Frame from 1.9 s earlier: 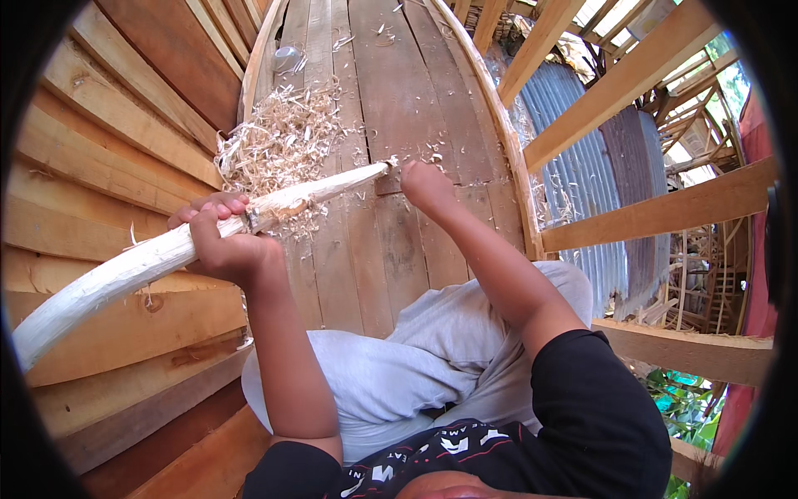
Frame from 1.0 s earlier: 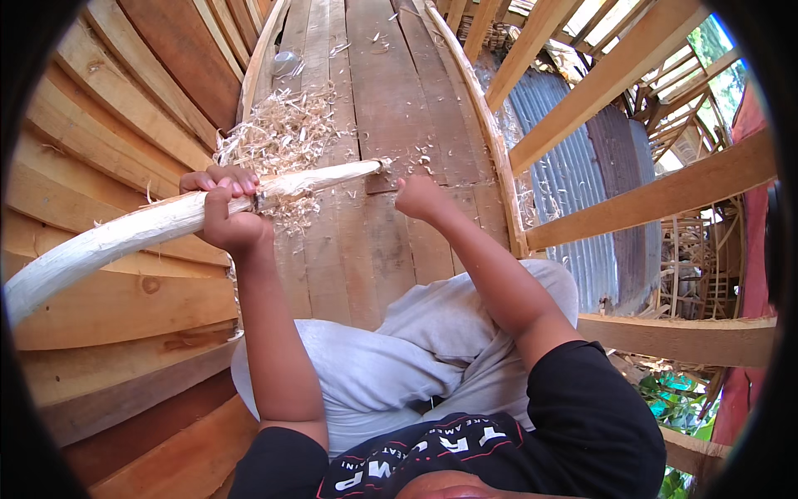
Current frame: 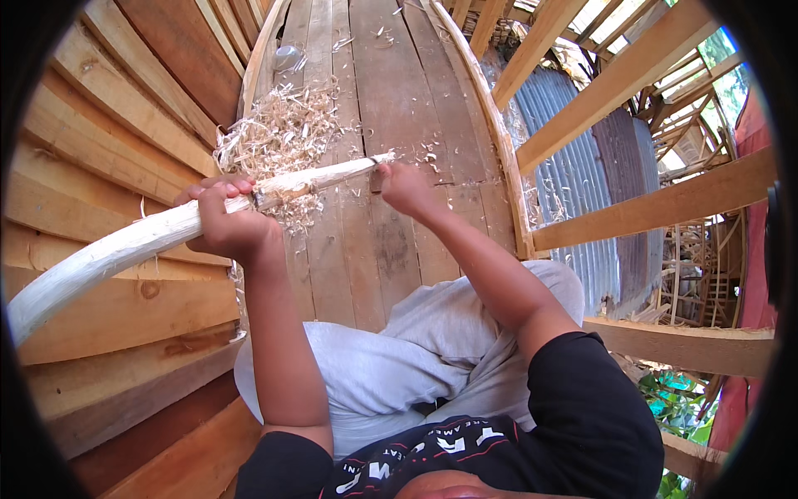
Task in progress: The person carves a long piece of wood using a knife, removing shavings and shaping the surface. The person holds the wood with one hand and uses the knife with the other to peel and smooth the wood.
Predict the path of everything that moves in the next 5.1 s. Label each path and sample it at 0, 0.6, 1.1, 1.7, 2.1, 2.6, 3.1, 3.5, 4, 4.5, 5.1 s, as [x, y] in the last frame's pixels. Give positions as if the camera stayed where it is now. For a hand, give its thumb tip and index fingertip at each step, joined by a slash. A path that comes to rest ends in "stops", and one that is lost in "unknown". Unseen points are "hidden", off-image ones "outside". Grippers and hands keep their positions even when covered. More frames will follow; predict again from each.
long pale wooden stick: [187, 221] [187, 224] [187, 224] [186, 223] [189, 220] [186, 222] [189, 220] [187, 218] [189, 219] [191, 218] [159, 228]
carving knife: [373, 162] [360, 160] [353, 160] [360, 158] [381, 160] [368, 163] [388, 164] [386, 158] [388, 160] [385, 144] [459, 138]
left hand: [219, 186]/[204, 187] [217, 188]/[199, 193] [213, 189]/[208, 196] [214, 185]/[207, 193] [219, 188]/[205, 193] [219, 188]/[207, 195] [215, 184]/[213, 194] [216, 182]/[210, 191] [217, 182]/[214, 194] [224, 183]/[211, 187] [197, 195]/[179, 197]
right hand: [385, 163]/[389, 177] [377, 178]/[386, 187] [377, 171]/[384, 182] [379, 170]/[389, 180] [385, 168]/[394, 180] [389, 168]/[397, 181] [399, 179]/[408, 190] [393, 171]/[402, 181] [397, 173]/[405, 182] [398, 164]/[405, 169] [450, 157]/[456, 163]

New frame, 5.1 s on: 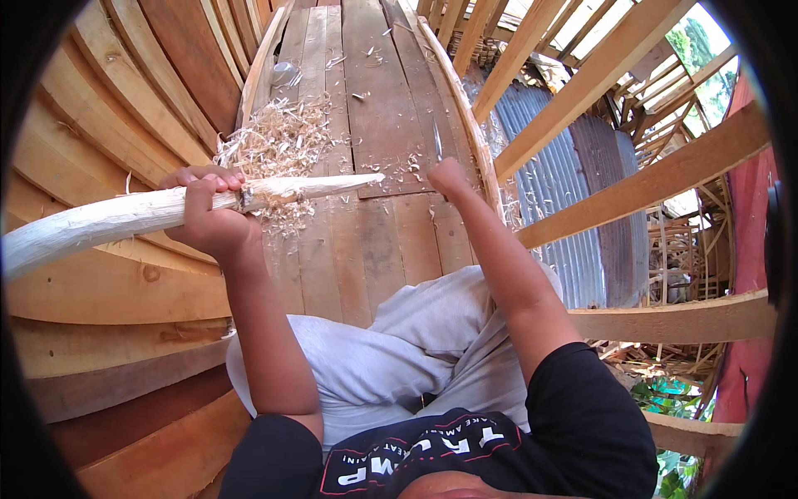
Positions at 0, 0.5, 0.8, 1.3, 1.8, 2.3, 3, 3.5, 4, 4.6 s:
long pale wooden stick: [172, 207] [118, 234] [112, 239] [109, 245] [116, 235] [135, 219] [157, 206] [161, 186] [164, 180] [201, 181]
carving knife: [439, 150] [385, 191] [429, 200] [426, 225] [406, 213] [406, 179] [372, 175] [412, 132] [348, 137] [377, 183]
left hand: [209, 181]/[192, 181] [163, 213]/[148, 213] [158, 223]/[145, 216] [152, 230]/[139, 221] [160, 228]/[148, 217] [179, 217]/[169, 209] [199, 205]/[187, 200] [199, 186]/[190, 183] [201, 185]/[193, 179] [278, 183]/[248, 172]
right hand: [431, 167]/[436, 173] [391, 206]/[392, 201] [414, 221]/[419, 217] [408, 251]/[410, 239] [394, 227]/[400, 217] [392, 193]/[397, 185] [377, 191]/[375, 179] [403, 140]/[400, 143] [350, 148]/[355, 153] [366, 232]/[386, 218]

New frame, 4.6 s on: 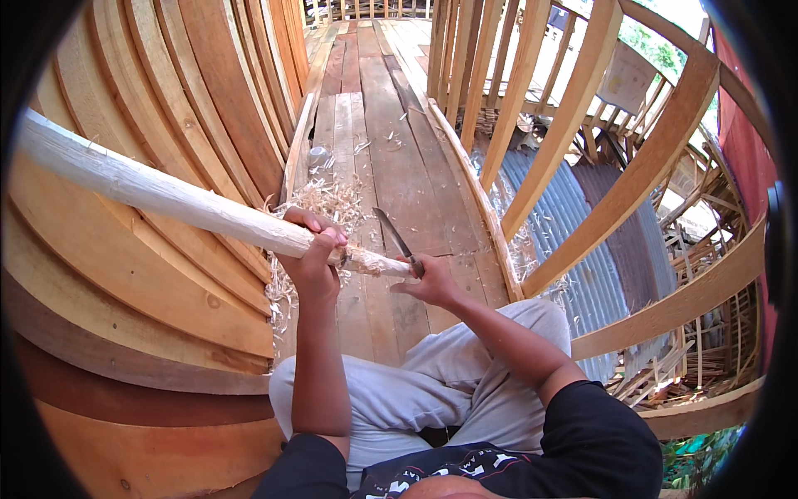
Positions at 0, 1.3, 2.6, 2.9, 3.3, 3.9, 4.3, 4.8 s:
long pale wooden stick: [268, 232] [268, 248] [267, 247] [267, 250] [302, 234] [303, 240] [273, 211] [299, 226]
carving knife: [401, 245] [378, 255] [378, 254] [379, 251] [400, 214] [395, 219] [395, 211] [407, 207]
left hand: [331, 232]/[311, 223] [229, 349]/[172, 301] unknown
right hand: [394, 284]/[410, 273] [384, 280]/[389, 264] [384, 278]/[391, 267] [385, 278]/[392, 269] [407, 234]/[415, 240] [391, 255]/[398, 244] [387, 252]/[392, 242] [402, 229]/[405, 239]

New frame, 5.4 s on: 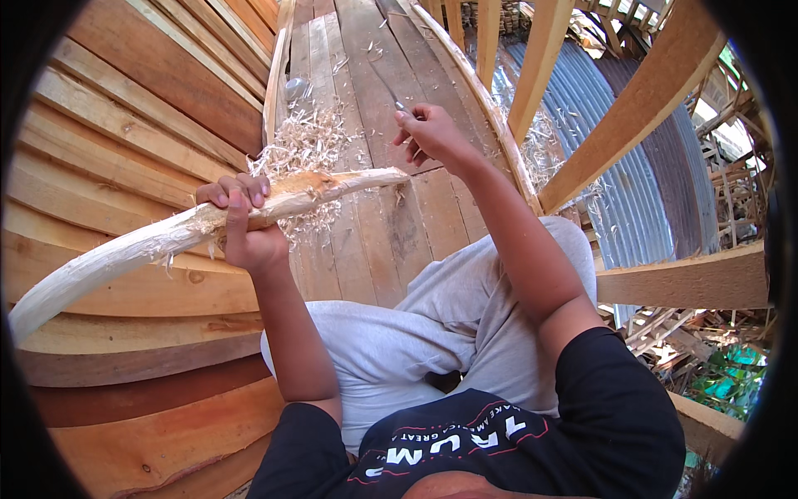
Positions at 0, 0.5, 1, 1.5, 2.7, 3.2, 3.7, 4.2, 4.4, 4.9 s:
long pale wooden stick: [218, 215] [219, 217] [211, 219] [215, 220] [200, 228] [206, 225] [216, 224] [202, 189] [195, 188] [210, 170]
carving knife: [395, 100] [369, 167] [369, 168] [374, 170] [344, 182] [343, 177] [362, 173] [349, 172] [342, 169] [349, 163]
left hand: [237, 192]/[224, 202] [239, 191]/[226, 203] [232, 196]/[218, 205] [241, 199]/[222, 203] [222, 208]/[210, 213] [234, 203]/[216, 210] [248, 206]/[228, 211] [236, 159]/[217, 166] [223, 161]/[210, 165] [254, 143]/[231, 146]
right hand: [400, 112]/[400, 130] [375, 175]/[381, 176] [381, 182]/[386, 176] [380, 181]/[392, 205] [375, 179]/[382, 196] [371, 170]/[378, 187] [381, 178]/[385, 189] [375, 167]/[380, 183] [372, 169]/[375, 184] [372, 154]/[375, 172]

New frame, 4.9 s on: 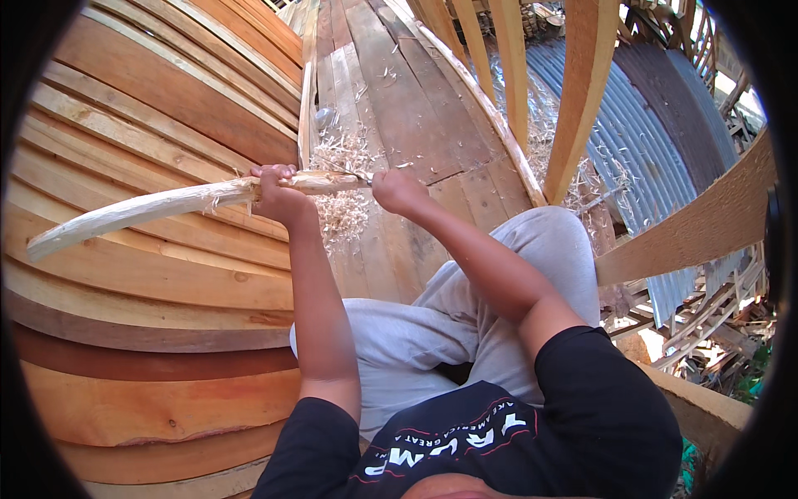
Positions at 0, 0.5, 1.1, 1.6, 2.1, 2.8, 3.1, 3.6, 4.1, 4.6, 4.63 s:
long pale wooden stick: [247, 190] [256, 161] [249, 168] [261, 158] [250, 159] [257, 158] [248, 166] [247, 162] [244, 145] [243, 155] [240, 159]
carving knife: [362, 178] [394, 173] [378, 172] [408, 172] [372, 169] [420, 187] [398, 174] [411, 173] [399, 175] [376, 169] [364, 170]
left hand: [278, 168]/[261, 171] [290, 144]/[272, 149] [278, 149]/[262, 153] [289, 146]/[270, 147] [278, 140]/[263, 143] [282, 141]/[265, 144] [272, 144]/[259, 145] [264, 142]/[267, 148] [263, 127]/[264, 131] [262, 134]/[260, 138] [261, 137]/[258, 141]
right hand: [378, 169]/[387, 184] [400, 172]/[402, 179] [400, 174]/[404, 184] [410, 176]/[412, 184] [392, 168]/[397, 183] [420, 185]/[424, 193] [402, 180]/[407, 186] [420, 171]/[425, 187] [407, 174]/[409, 186] [395, 171]/[399, 181] [391, 173]/[395, 182]

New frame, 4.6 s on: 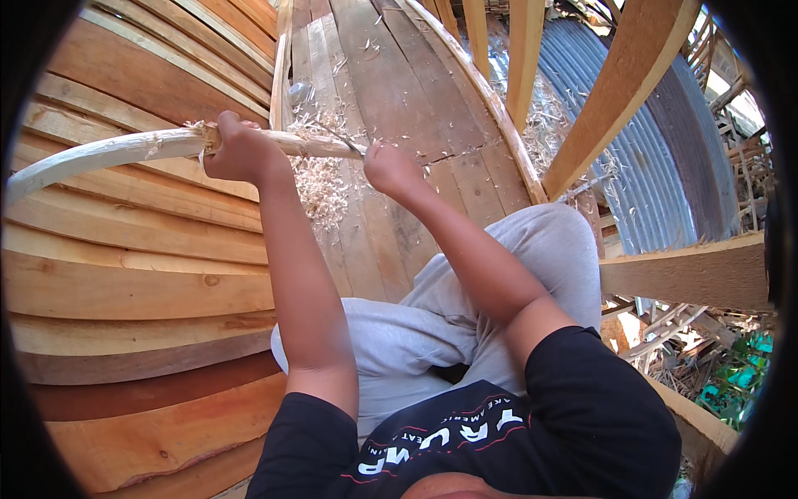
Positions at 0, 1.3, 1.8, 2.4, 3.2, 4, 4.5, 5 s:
long pale wooden stick: [207, 140] [236, 93] [230, 100] [244, 86] [217, 112] [208, 125] [206, 124] [216, 109]
carving knife: [352, 146] [373, 140] [413, 153] [413, 163] [401, 153] [401, 149] [371, 145] [390, 148]
left hand: [232, 110]/[229, 116] [259, 71]/[266, 79] [252, 85]/[255, 90] [266, 69]/[271, 76] [238, 91]/[240, 97] [230, 105]/[233, 115] [227, 101]/[225, 104] [233, 93]/[240, 96]
right hand: [384, 150]/[387, 160] [399, 143]/[400, 158] [412, 160]/[414, 165] [415, 167]/[416, 171] [412, 153]/[410, 167] [407, 151]/[408, 164] [398, 154]/[400, 167] [401, 157]/[402, 162]

